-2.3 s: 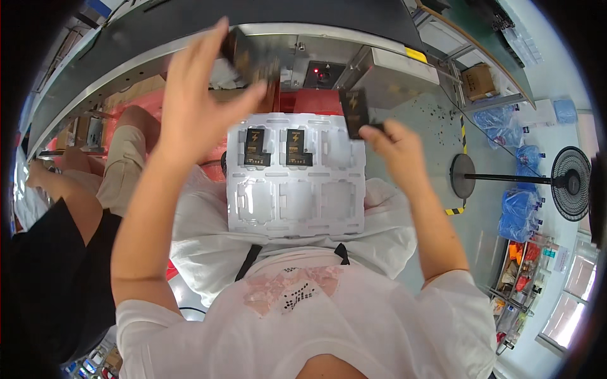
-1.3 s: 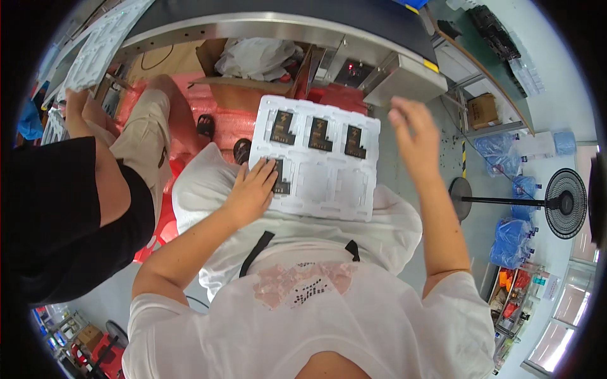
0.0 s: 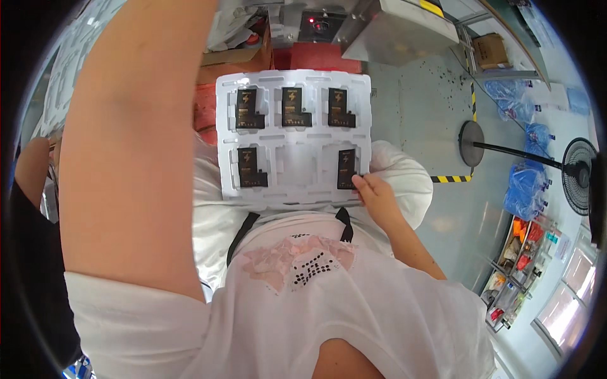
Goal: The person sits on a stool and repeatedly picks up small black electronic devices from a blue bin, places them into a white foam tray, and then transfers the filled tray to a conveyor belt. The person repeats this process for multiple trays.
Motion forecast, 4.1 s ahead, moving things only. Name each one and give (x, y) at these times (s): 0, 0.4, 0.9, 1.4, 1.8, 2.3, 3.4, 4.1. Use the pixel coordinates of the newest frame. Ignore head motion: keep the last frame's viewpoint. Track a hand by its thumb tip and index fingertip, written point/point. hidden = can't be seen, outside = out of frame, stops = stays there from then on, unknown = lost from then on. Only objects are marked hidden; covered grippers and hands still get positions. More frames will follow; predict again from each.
black L-shaped battery: (248, 109) (248, 109) (248, 109) (248, 109) (248, 109) hidden (261, 101) (255, 104)
black L-shaped battery: (347, 170) (338, 163) (339, 164) (339, 160) (339, 166) stops
white six-slot tray: (71, 66) (71, 66) (71, 66) (71, 66) outside (300, 69) (371, 155) (367, 157)
left hand: outside (293, 180)/(301, 124) (287, 179)/(294, 148) (287, 177)/(299, 151) (208, 13)/(246, 23) (228, 193)/(243, 174) (261, 91)/(251, 87) (255, 88)/(244, 80)
right hand: (355, 177)/(358, 191) (347, 166)/(354, 173) (351, 169)/(358, 157) (350, 163)/(354, 156) (345, 185)/(348, 174) (425, 159)/(408, 139) (427, 183)/(419, 174) (428, 184)/(420, 177)

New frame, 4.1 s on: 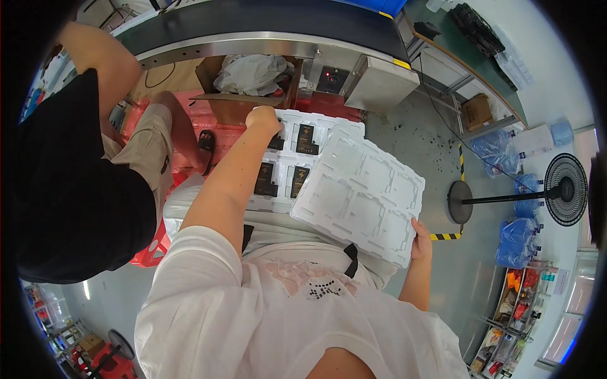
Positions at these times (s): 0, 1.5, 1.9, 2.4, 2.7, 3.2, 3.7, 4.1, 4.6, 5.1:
white six-slot tray: (360, 197) (300, 163) (299, 161) (299, 151) (320, 133) (301, 163) (302, 160) (298, 160) (295, 163) (290, 163)
black L-shaped battery: hidden hidden hidden hidden hidden (316, 19) (316, 19) (395, 23) (284, 136) (283, 137)
left hand: (278, 126)/(270, 119) (258, 180)/(252, 176) (266, 176)/(260, 174) (257, 150)/(272, 145) (267, 115)/(279, 113) (258, 181)/(250, 183) (253, 189)/(245, 183) (254, 193)/(246, 188) (258, 185)/(247, 185) (256, 173)/(244, 167)
right hand: (413, 219)/(407, 215) (365, 177)/(370, 185) (373, 176)/(377, 186) (390, 158)/(385, 167) (405, 141)/(401, 154) (367, 185)/(371, 191) (383, 34)/(386, 25) (405, 46)/(419, 43) (283, 137)/(296, 147) (290, 145)/(305, 146)

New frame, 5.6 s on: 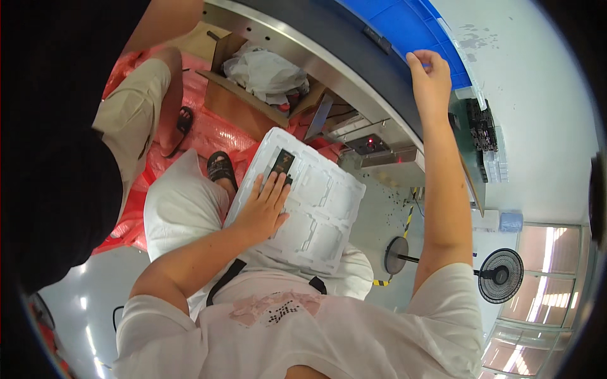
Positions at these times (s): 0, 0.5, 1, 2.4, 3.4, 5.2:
black L-shaped battery: (377, 39) (412, 71) (341, 194) (334, 199) (340, 200) (340, 200)
black L-shaped battery: hidden outside hidden (307, 188) (314, 186) (314, 186)
black L-shaped battery: hidden hidden outside hidden (418, 79) (292, 230)
black L-shaped battery: hidden hidden hidden hidden outside (260, 213)
left hand: (287, 216)/(287, 186) (337, 166)/(347, 135) (364, 33)/(341, 10) (301, 198)/(313, 178) (347, 11)/outside (255, 221)/(237, 176)
right hand: (409, 54)/(418, 57) (416, 78)/(426, 77) (349, 196)/(349, 214) (335, 215)/(346, 222) (427, 92)/(437, 86) (336, 220)/(344, 227)

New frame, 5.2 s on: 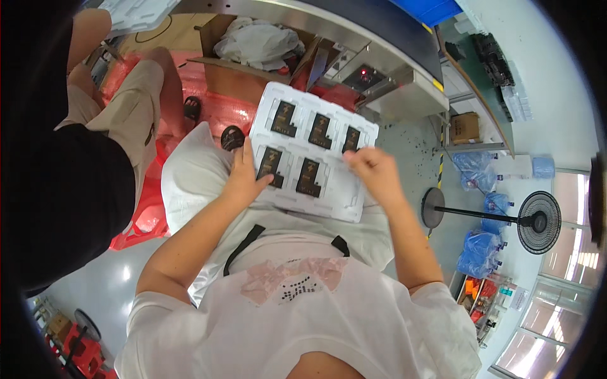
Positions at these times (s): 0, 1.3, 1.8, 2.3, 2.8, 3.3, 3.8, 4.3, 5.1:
black L-shaped battery: hidden (390, 10) (435, 64) (337, 184) (339, 196) hidden hidden hidden hidden
white six-slot tray: (138, 13) (138, 13) (292, 14) (308, 44) (285, 92) (310, 161) (305, 149) (311, 156) (309, 158)
black L-shaped battery: hidden hidden hidden hidden hidden hidden hidden outside (426, 29)
left hand: (270, 178)/(244, 138) (261, 182)/(247, 140) (195, 2)/(229, 4) (220, 43)/(233, 34) (175, 137)/(195, 121) (245, 195)/(235, 193) (234, 160)/(233, 165) (244, 177)/(236, 182) outside
right hand: (347, 158)/(358, 167) (400, 22)/(398, 5) (439, 72)/(445, 67) (340, 189)/(350, 184) (350, 183)/(349, 189) (354, 191)/(359, 192) (352, 176)/(352, 184) (358, 187)/(362, 201) (432, 36)/(439, 32)

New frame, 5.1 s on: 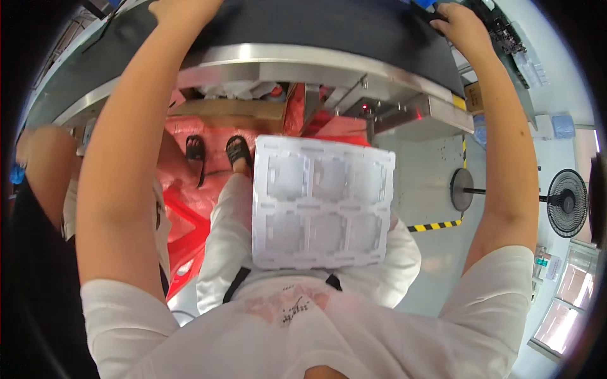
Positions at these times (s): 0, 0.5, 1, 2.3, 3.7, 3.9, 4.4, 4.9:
black L-shaped battery: (426, 16) (327, 174) (327, 175) (331, 179) stops
black L-shaped battery: hidden (123, 17) hidden hidden (363, 178) (365, 177) (367, 183) (367, 183)
black L-shaped battery: hidden hidden hidden hidden (293, 223) (282, 234) (289, 232) (290, 243)
left hand: outside outside (276, 196)/(294, 154) (328, 231)/(335, 204) (285, 242)/(296, 198) (275, 251)/(291, 219) (273, 247)/(286, 229) (290, 192)/(298, 164)
right hand: (434, 23)/(441, 15) (339, 181)/(344, 194) (332, 191)/(349, 202) outside (365, 188)/(376, 197) (369, 189)/(385, 191) (414, 133)/(414, 144) outside

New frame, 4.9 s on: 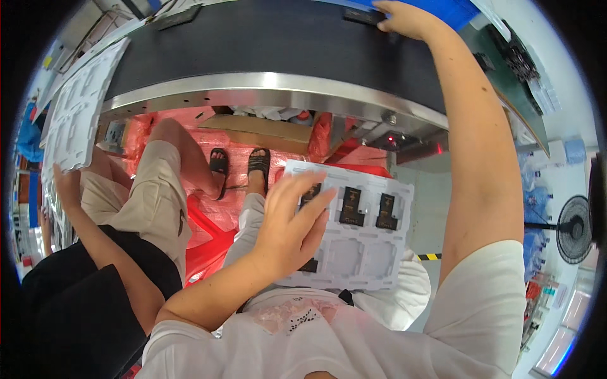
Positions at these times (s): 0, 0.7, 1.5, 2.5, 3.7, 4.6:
black L-shaped battery: (362, 16) (380, 264) (374, 252) (376, 254) hidden hidden
black L-shaped battery: (178, 19) (282, 170) (343, 256) (340, 251) hidden hidden
white six-slot tray: (81, 109) (81, 109) (81, 109) (81, 109) (344, 238) (346, 231)
right hand: (379, 22)/(375, 1) (392, 266)/(399, 277) (375, 264)/(386, 270) (376, 275)/(384, 263) (406, 264)/(405, 248) (394, 249)/(394, 242)

